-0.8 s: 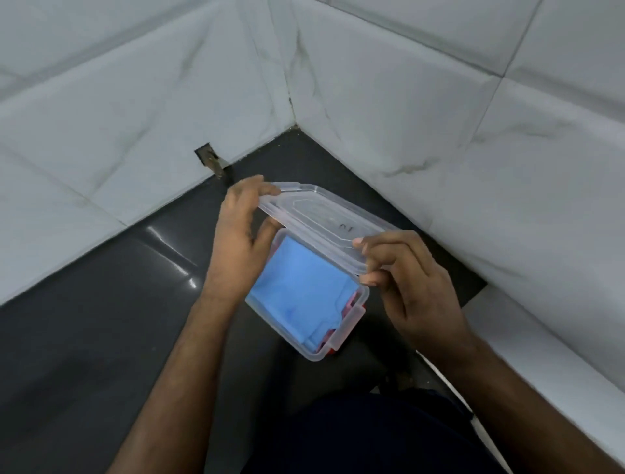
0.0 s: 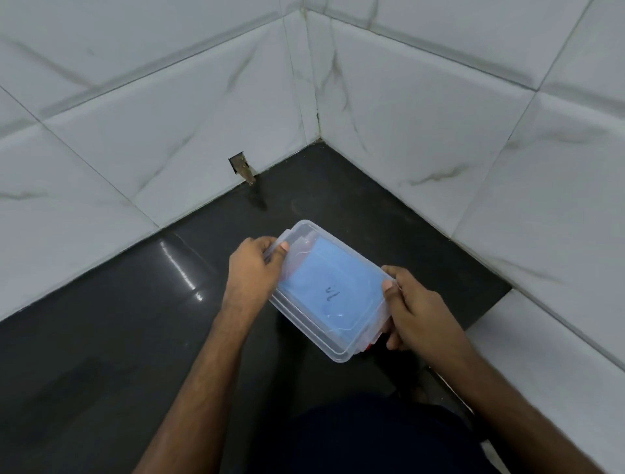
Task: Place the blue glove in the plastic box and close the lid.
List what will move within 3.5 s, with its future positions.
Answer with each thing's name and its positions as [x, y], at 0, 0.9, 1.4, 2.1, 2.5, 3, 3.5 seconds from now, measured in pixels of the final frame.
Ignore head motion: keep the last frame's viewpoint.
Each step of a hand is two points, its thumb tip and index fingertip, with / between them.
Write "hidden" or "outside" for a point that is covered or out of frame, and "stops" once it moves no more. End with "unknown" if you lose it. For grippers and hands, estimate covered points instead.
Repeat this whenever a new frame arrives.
clear plastic lid: [330, 290] [339, 291] [335, 281] [238, 286] [226, 272] [220, 277] [219, 277]
clear plastic box with blue glove inside: [327, 298] [338, 295] [334, 285] [243, 289] [234, 276] [229, 280] [227, 280]
left hand: [282, 239]/[279, 244] [295, 243]/[294, 257] [281, 248]/[284, 257] [182, 324]/[171, 306] [174, 310]/[163, 297] [206, 316]/[193, 302] [207, 310]/[192, 300]
right hand: [384, 280]/[378, 268] [388, 277]/[384, 285] [382, 252]/[386, 268] [259, 226]/[273, 239] [244, 216]/[260, 227] [266, 263]/[258, 242] [259, 268]/[257, 241]

